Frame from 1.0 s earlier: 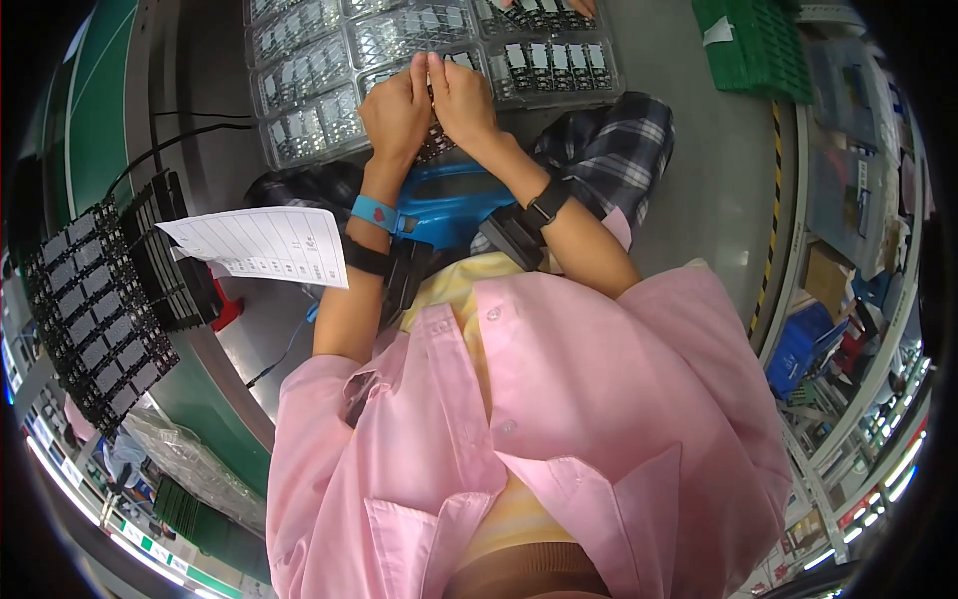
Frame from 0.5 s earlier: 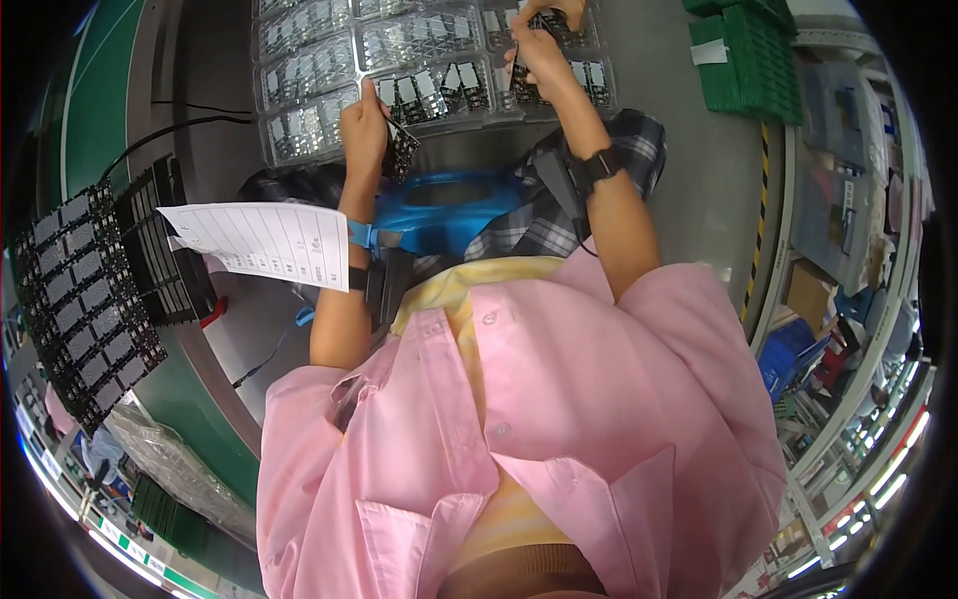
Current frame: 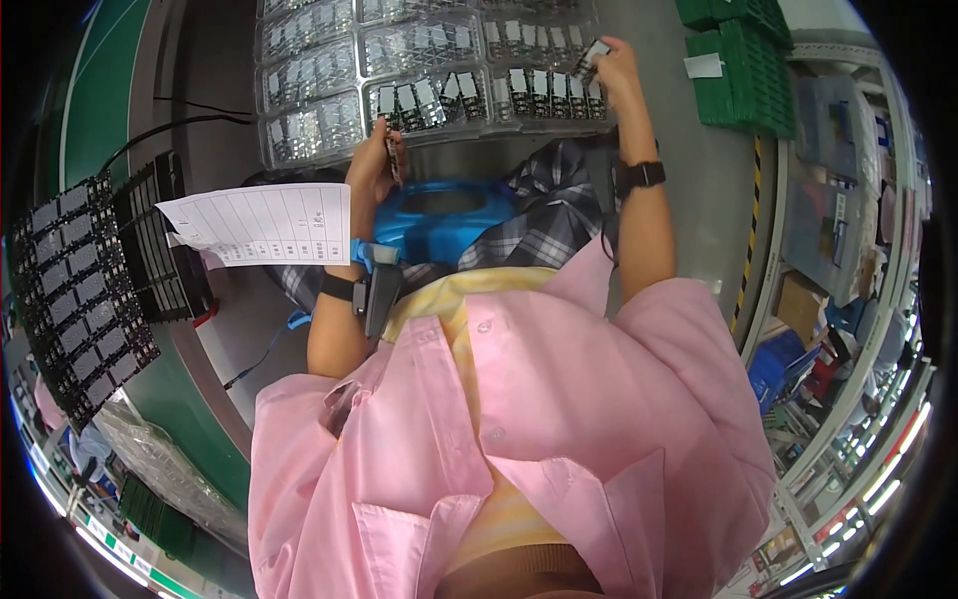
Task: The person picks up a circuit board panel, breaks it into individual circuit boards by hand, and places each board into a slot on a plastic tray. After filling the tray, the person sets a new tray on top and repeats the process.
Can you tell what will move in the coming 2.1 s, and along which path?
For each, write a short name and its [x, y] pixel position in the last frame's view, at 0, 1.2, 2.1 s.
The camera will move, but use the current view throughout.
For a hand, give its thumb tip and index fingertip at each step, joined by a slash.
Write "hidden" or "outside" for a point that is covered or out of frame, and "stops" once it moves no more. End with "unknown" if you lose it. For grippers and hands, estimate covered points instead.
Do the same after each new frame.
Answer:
black circuit board panel piece: [394, 156] [443, 127] hidden
left hand: [381, 118]/[402, 139] [430, 95]/[422, 114] [441, 91]/[442, 105]
right hand: [590, 55]/[603, 39] [453, 96]/[454, 103] [492, 70]/[475, 105]

